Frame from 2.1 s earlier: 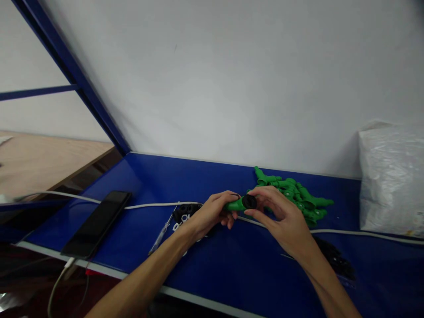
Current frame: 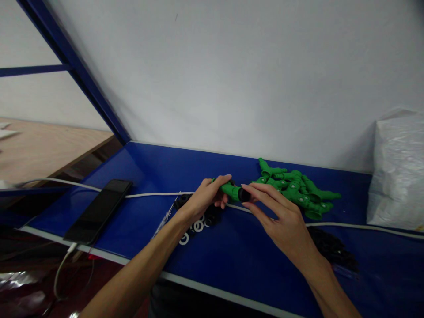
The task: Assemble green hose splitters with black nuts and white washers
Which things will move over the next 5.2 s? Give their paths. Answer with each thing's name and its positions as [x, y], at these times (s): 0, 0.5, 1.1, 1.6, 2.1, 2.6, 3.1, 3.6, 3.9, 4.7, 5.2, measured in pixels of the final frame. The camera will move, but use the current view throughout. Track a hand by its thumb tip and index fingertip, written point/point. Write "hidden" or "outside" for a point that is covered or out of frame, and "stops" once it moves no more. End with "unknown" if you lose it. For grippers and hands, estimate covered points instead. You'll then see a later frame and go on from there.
black nut: [244, 194] [244, 195] [241, 198] [246, 205] [241, 200] [240, 198] [242, 199] [245, 200] [251, 199] stops
right hand: [248, 202]/[242, 188] [247, 201]/[242, 188] [260, 210]/[236, 196] [234, 214]/[246, 197] [243, 213]/[241, 190] [245, 207]/[237, 192] [244, 209]/[237, 190] [242, 208]/[240, 190] [248, 204]/[245, 191] [249, 203]/[246, 191] [246, 206]/[248, 191]

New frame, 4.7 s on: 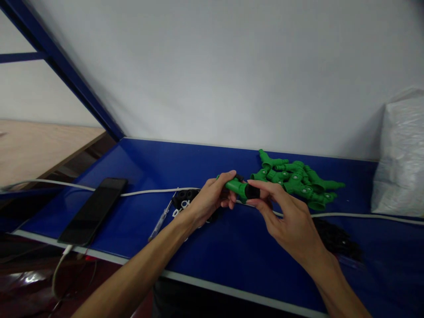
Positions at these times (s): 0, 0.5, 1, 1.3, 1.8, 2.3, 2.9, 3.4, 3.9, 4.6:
green hose splitter: [237, 187] [237, 187] [236, 187] [236, 188] [244, 187] [240, 185] [240, 192] [245, 185] [245, 177] [231, 190]
black nut: [252, 192] [253, 192] [253, 192] [252, 194] [263, 188] [256, 186] [254, 196] [258, 190] [261, 186] [243, 199]
left hand: [238, 170]/[235, 195] [237, 170]/[234, 198] [237, 170]/[239, 194] [237, 170]/[235, 199] [247, 177]/[249, 190] [239, 175]/[242, 184] [243, 181]/[243, 186] [250, 189]/[242, 182] [247, 185]/[237, 184] [225, 164]/[240, 165]
right hand: [251, 197]/[246, 185] [247, 201]/[249, 185] [246, 198]/[253, 189] [247, 200]/[248, 188] [255, 188]/[263, 190] [254, 195]/[255, 178] [247, 201]/[251, 192] [249, 195]/[260, 189] [251, 192]/[257, 181] [242, 205]/[236, 192]

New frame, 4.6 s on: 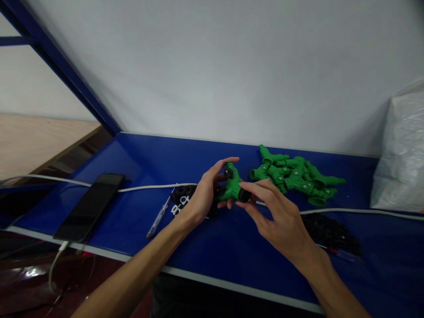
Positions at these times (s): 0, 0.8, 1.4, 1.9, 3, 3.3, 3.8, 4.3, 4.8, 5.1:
green hose splitter: [232, 185] [239, 199] [235, 197] [222, 180] [218, 176] [219, 176] [225, 181] [235, 192] [239, 186] [238, 187]
black nut: [244, 194] [254, 199] [247, 198] [230, 172] [224, 168] [225, 169] [234, 175] [244, 190] stops
white washer: hidden hidden hidden hidden [207, 222] [209, 225] [246, 189] stops
left hand: [225, 159]/[240, 160] [253, 181]/[259, 191] [245, 179]/[248, 192] [227, 156]/[234, 168] [224, 154]/[232, 165] [225, 155]/[234, 166] [234, 161]/[242, 171] [247, 172]/[247, 190] [253, 166]/[254, 180] [248, 168]/[247, 177]
right hand: [242, 201]/[238, 187] [243, 206]/[254, 195] [243, 205]/[242, 190] [232, 206]/[241, 197] [215, 226]/[207, 228] [211, 229]/[208, 231] [247, 195]/[244, 181] [251, 194]/[247, 186] [261, 186]/[252, 172] [249, 188]/[241, 181]

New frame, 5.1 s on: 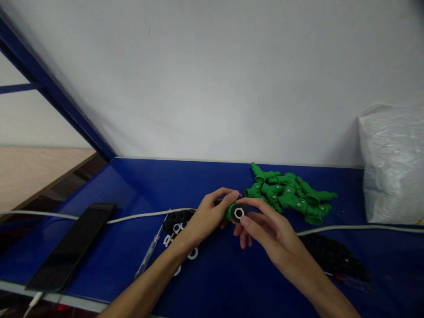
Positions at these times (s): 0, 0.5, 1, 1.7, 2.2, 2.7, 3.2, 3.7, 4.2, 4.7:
green hose splitter: [232, 212] [236, 215] [236, 217] [236, 204] [236, 203] [234, 202] [232, 201] [232, 194] [233, 198] [235, 198]
black nut: [239, 213] [241, 217] [242, 219] [241, 209] [242, 212] [242, 212] [240, 212] [245, 206] stops
white washer: [239, 213] [241, 217] [242, 219] [241, 209] [243, 212] [244, 210] [245, 208] [246, 205] [246, 207] [246, 209]
left hand: [240, 192]/[241, 199] [244, 196]/[244, 203] [243, 197]/[244, 203] [236, 189]/[238, 191] [238, 191]/[232, 192] [237, 193]/[235, 187] [236, 190]/[232, 183] [238, 191]/[241, 192] [242, 195]/[241, 199] [241, 196]/[242, 201]
right hand: [241, 214]/[234, 205] [242, 215]/[243, 215] [240, 216]/[243, 216] [244, 210]/[238, 202] [240, 210]/[237, 201] [240, 212]/[241, 212] [240, 209]/[241, 205] [246, 205]/[244, 197] [244, 208]/[243, 204] [244, 210]/[247, 210]

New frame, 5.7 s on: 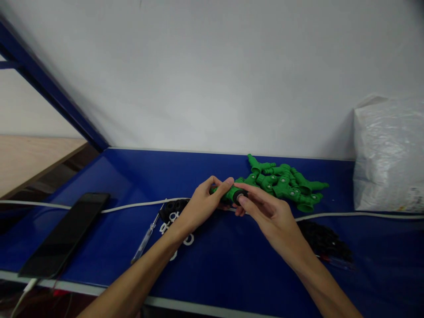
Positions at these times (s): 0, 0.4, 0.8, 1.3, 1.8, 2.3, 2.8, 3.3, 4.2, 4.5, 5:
black nut: [240, 197] [238, 202] [237, 204] [238, 204] [237, 201] [238, 203] [238, 205] [231, 201] [236, 211] [235, 210] [234, 201]
white washer: [240, 197] hidden hidden hidden [237, 201] [238, 203] [235, 202] [231, 201] hidden hidden hidden
left hand: [234, 179]/[226, 192] [235, 183]/[221, 195] [237, 185]/[224, 195] [237, 185]/[225, 196] [234, 182]/[232, 174] [236, 184]/[239, 179] [236, 185]/[238, 179] [233, 182]/[241, 184] [234, 189]/[236, 184] [233, 188]/[237, 185] [234, 180]/[239, 185]
right hand: [239, 196]/[232, 186] [236, 201]/[230, 195] [235, 203]/[231, 199] [236, 203]/[233, 199] [237, 203]/[233, 192] [237, 203]/[234, 196] [237, 203]/[236, 199] [237, 207]/[230, 195] [236, 212]/[236, 211] [233, 212]/[237, 211] [231, 200]/[239, 199]

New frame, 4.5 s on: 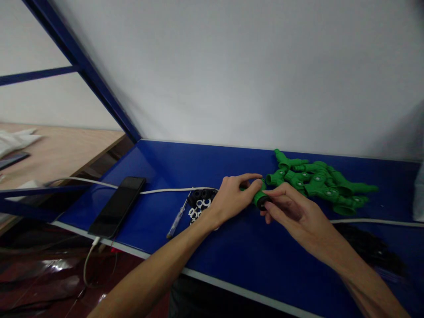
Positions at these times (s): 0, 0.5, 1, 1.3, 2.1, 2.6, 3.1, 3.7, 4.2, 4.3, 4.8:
green hose splitter: [257, 193] [259, 187] [256, 184] [258, 185] [252, 185] [254, 184] [254, 185] [256, 182] [261, 168] stops
black nut: [263, 202] [263, 194] [260, 189] [260, 191] [256, 186] [258, 185] [259, 184] [261, 182] [266, 180] [270, 180] [273, 181]
white washer: hidden hidden hidden hidden [256, 185] [260, 182] [261, 183] [261, 182] [266, 180] [271, 180] [274, 182]
left hand: [262, 181]/[264, 178] [264, 173]/[267, 178] [262, 172]/[265, 173] [262, 171]/[264, 172] [261, 171]/[269, 177] [264, 168]/[270, 173] [264, 168]/[270, 174] [264, 166]/[270, 171] [264, 161]/[269, 166] [266, 164]/[269, 163] [264, 165]/[266, 165]
right hand: [264, 203]/[266, 203] [262, 191]/[270, 191] [262, 186]/[264, 188] [261, 188]/[264, 189] [260, 193]/[257, 180] [266, 195]/[262, 192] [267, 194]/[260, 191] [267, 191]/[269, 186] [270, 181]/[268, 172] [272, 180]/[271, 172] [274, 179]/[274, 179]

